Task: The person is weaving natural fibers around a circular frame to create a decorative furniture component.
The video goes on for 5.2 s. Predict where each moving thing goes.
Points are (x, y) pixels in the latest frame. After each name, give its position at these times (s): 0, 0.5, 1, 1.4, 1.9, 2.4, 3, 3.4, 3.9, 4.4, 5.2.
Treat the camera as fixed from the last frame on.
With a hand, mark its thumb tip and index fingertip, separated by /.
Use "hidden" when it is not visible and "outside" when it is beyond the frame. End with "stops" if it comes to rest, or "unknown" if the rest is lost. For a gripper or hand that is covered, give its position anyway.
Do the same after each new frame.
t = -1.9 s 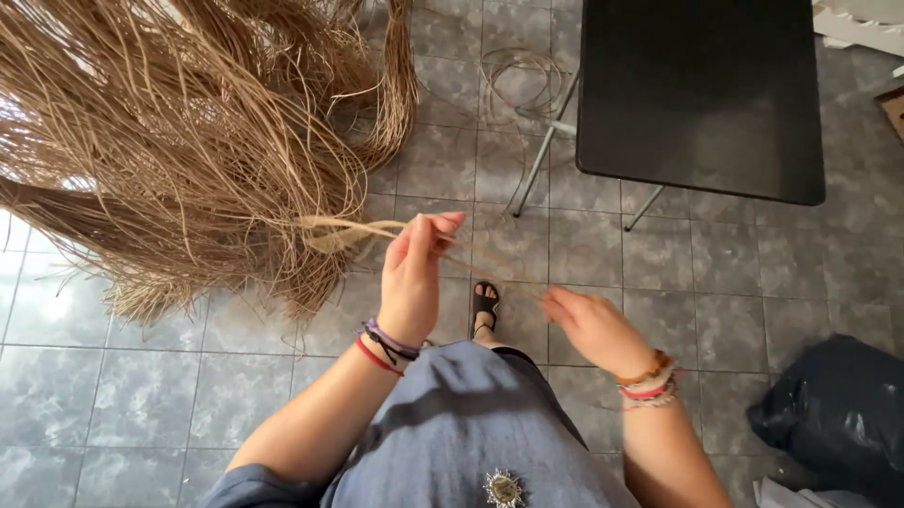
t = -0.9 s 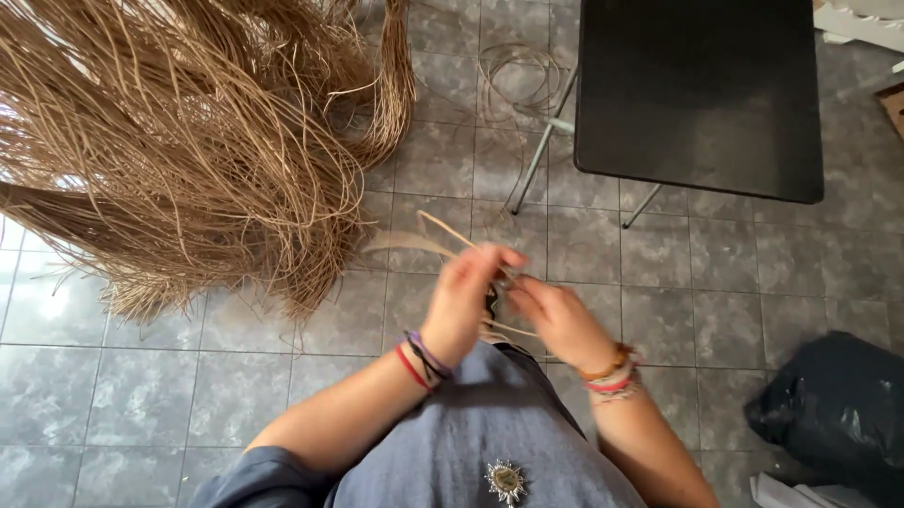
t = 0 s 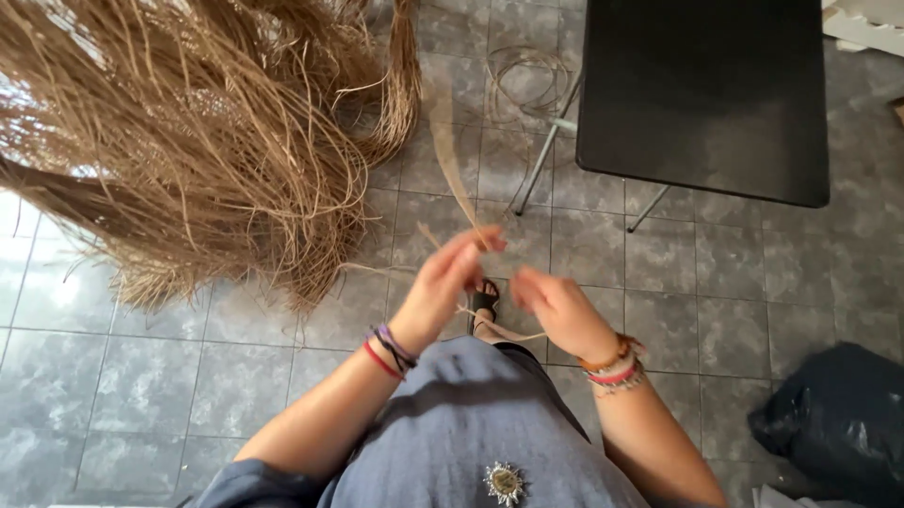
tan fiber strand: (473, 226) (484, 261) (477, 254) (472, 264) (491, 285) (488, 270) (426, 190) (413, 137) (376, 113) (333, 91) outside
left hand: (473, 248)/(496, 233) (456, 223)/(480, 252) (481, 232)/(506, 212) (449, 221)/(396, 160) (480, 277)/(502, 234) (467, 277)/(474, 256) (342, 223)/(342, 222) (366, 174)/(369, 187) (343, 170)/(338, 185) (311, 111)/(309, 133) (296, 6)/(299, 0)
right hand: (521, 282)/(512, 298) (527, 303)/(529, 315) (501, 268)/(480, 278) (496, 272)/(482, 279) (499, 273)/(501, 278) (505, 266)/(499, 268) (495, 181)/(507, 191) (460, 105)/(468, 115) (412, 69)/(435, 71) (366, 63)/(377, 71) outside

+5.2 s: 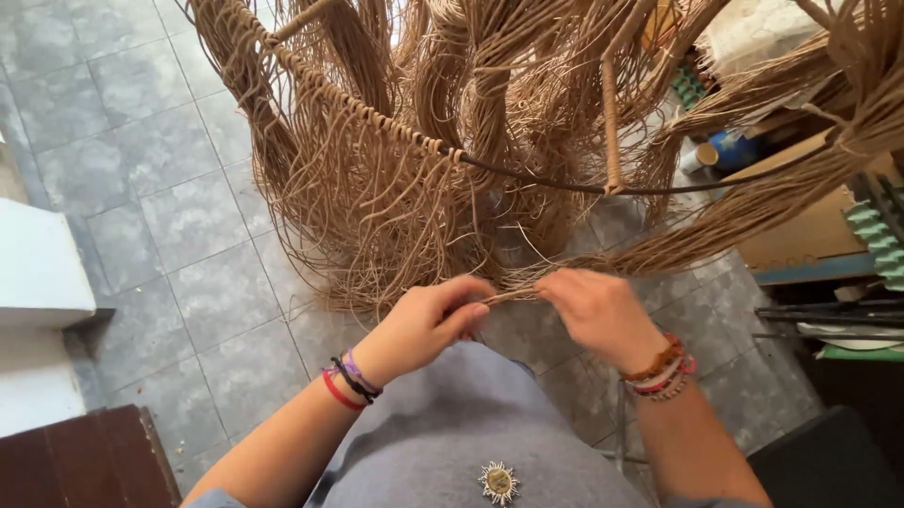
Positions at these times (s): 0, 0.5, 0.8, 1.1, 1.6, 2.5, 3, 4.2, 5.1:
tan fiber strand: (511, 295) (535, 176) (549, 195) (551, 234) (567, 213) (535, 226) (538, 228) (524, 225) (516, 229)
left hand: (483, 306)/(496, 295) (521, 245)/(525, 190) (523, 213)/(518, 206) (549, 305)/(535, 299) (570, 190)/(565, 167) (510, 275)/(523, 255) (540, 256)/(534, 280) (521, 288)/(506, 292) (491, 294)/(470, 306)
right hand: (544, 291)/(541, 290) (553, 154)/(546, 149) (555, 208)/(578, 158) (568, 257)/(543, 231) (573, 229)/(568, 216) (547, 242)/(539, 231) (552, 243)/(544, 229) (541, 242)/(524, 218) (537, 241)/(520, 221)

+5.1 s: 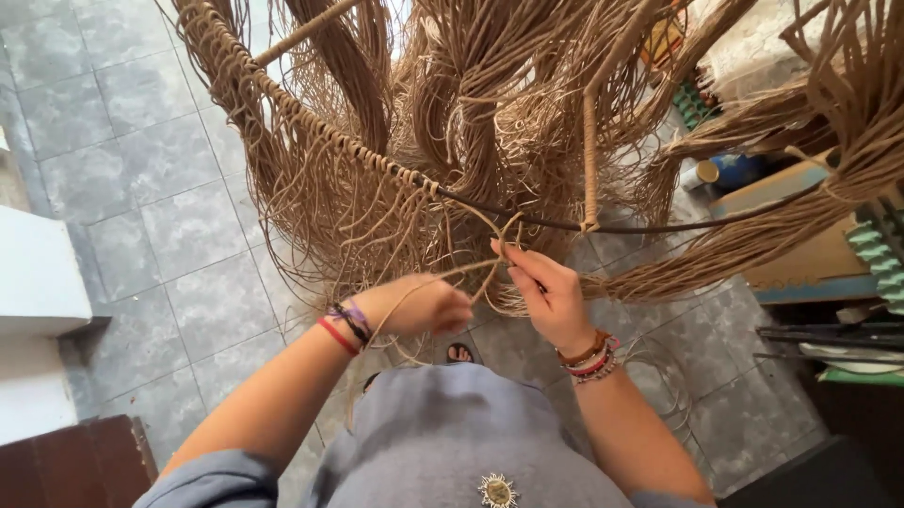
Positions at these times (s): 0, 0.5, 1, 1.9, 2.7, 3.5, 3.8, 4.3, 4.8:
tan fiber strand: (497, 254) (498, 248) (493, 236) (474, 233) (467, 240) hidden hidden hidden hidden
left hand: (472, 319)/(450, 330) (487, 280)/(483, 286) (465, 245)/(494, 252) (408, 96)/(412, 147) (419, 254)/(415, 298) (401, 297)/(389, 293) (414, 332)/(423, 336) (651, 458)/(661, 468) (667, 412)/(667, 416)
right hand: (518, 266)/(501, 246) (501, 266)/(492, 243) (505, 268)/(489, 247) (492, 269)/(473, 280) (478, 237)/(491, 221) (427, 202)/(482, 226) (477, 302)/(505, 269) (608, 453)/(657, 443) (626, 413)/(662, 424)

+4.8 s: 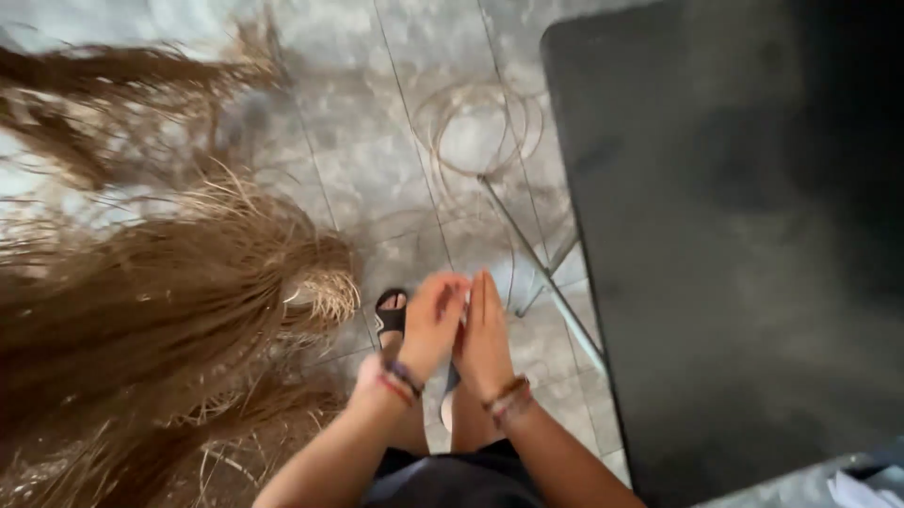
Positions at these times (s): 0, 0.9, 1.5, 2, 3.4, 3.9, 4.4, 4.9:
coil of tan fiber strands: (480, 131) (480, 131) (443, 140) (435, 132) (408, 244) outside outside (822, 342)
left hand: (458, 289)/(465, 286) (415, 207)/(418, 204) (403, 209)/(405, 206) (402, 218)/(402, 212) (403, 287)/(366, 234) (594, 468)/(594, 463) (666, 488)/(658, 464) (723, 344)/(713, 341)
right hand: (457, 319)/(477, 276) (444, 231)/(448, 201) (406, 236)/(414, 234) (425, 204)/(436, 166) (422, 239)/(436, 233) outside outside outside

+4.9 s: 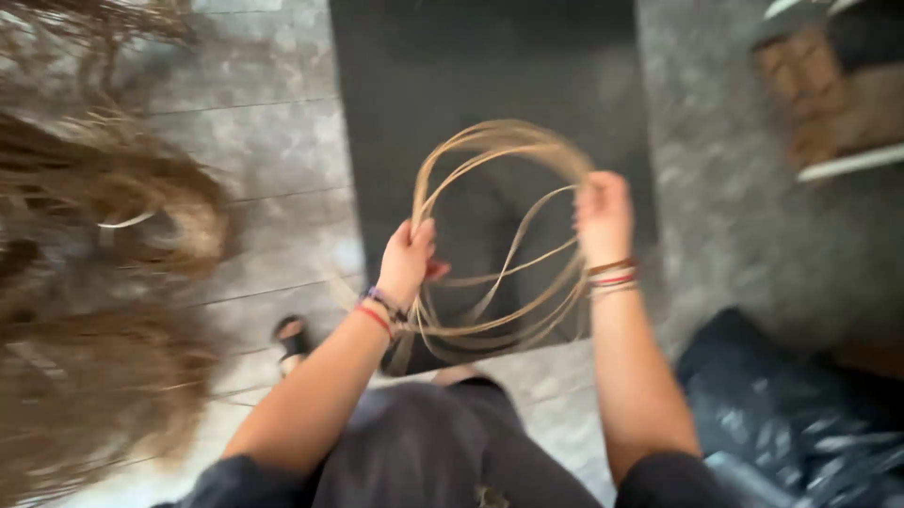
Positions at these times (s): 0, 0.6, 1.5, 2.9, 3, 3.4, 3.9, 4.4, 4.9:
coil of tan fiber strands: (501, 233) (539, 196) (531, 217) (604, 241) (596, 232) (610, 208) (606, 188) (631, 188) (631, 196)
left hand: (429, 226)/(432, 231) (453, 247)/(435, 227) (498, 286)/(480, 288) (695, 254)/(704, 256) (659, 234)/(672, 247) (668, 234)/(670, 247) (655, 222)/(654, 238) (595, 188)/(603, 208) (625, 196)/(652, 215)
right hand: (589, 188)/(594, 177) (495, 307)/(482, 275) (509, 293)/(513, 286) (653, 273)/(656, 268) (652, 276)/(649, 278) (677, 258)/(656, 276) (675, 252)/(653, 252) (721, 256)/(714, 233) (731, 258)/(716, 255)

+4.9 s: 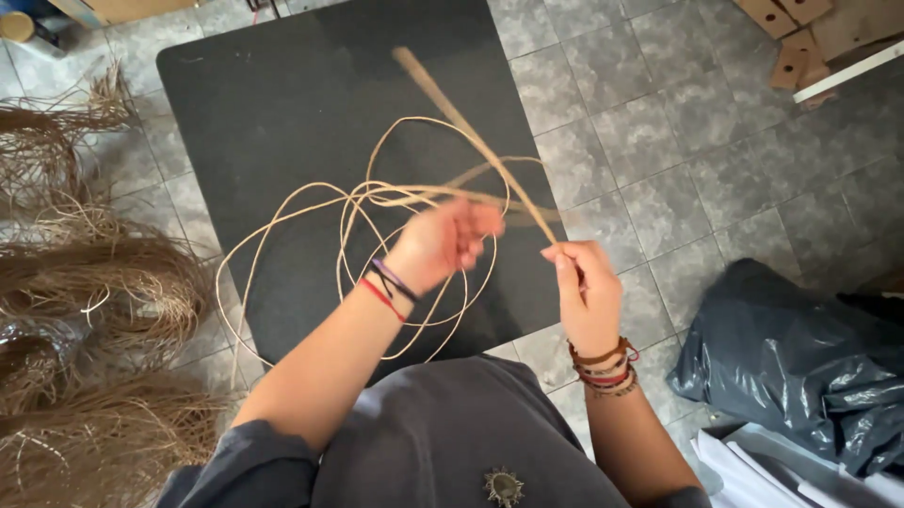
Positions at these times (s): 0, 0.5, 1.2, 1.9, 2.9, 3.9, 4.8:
coil of tan fiber strands: (381, 226) (389, 226) (387, 220) (383, 209) (385, 221) (373, 248) (373, 248)
tan fiber strand: hidden hidden hidden hidden hidden (499, 231) (510, 274)
left hand: (464, 202)/(497, 216) (480, 192)/(510, 200) (511, 203)/(512, 224) (416, 156)/(431, 162) (461, 183)/(472, 198) (400, 174)/(421, 188) (380, 218)/(404, 192)
right hand: (560, 252)/(546, 251) (545, 240)/(536, 245) (532, 239)/(522, 245) (573, 247)/(559, 252) (505, 217)/(493, 224) (533, 247)/(521, 250) (566, 296)/(550, 301)

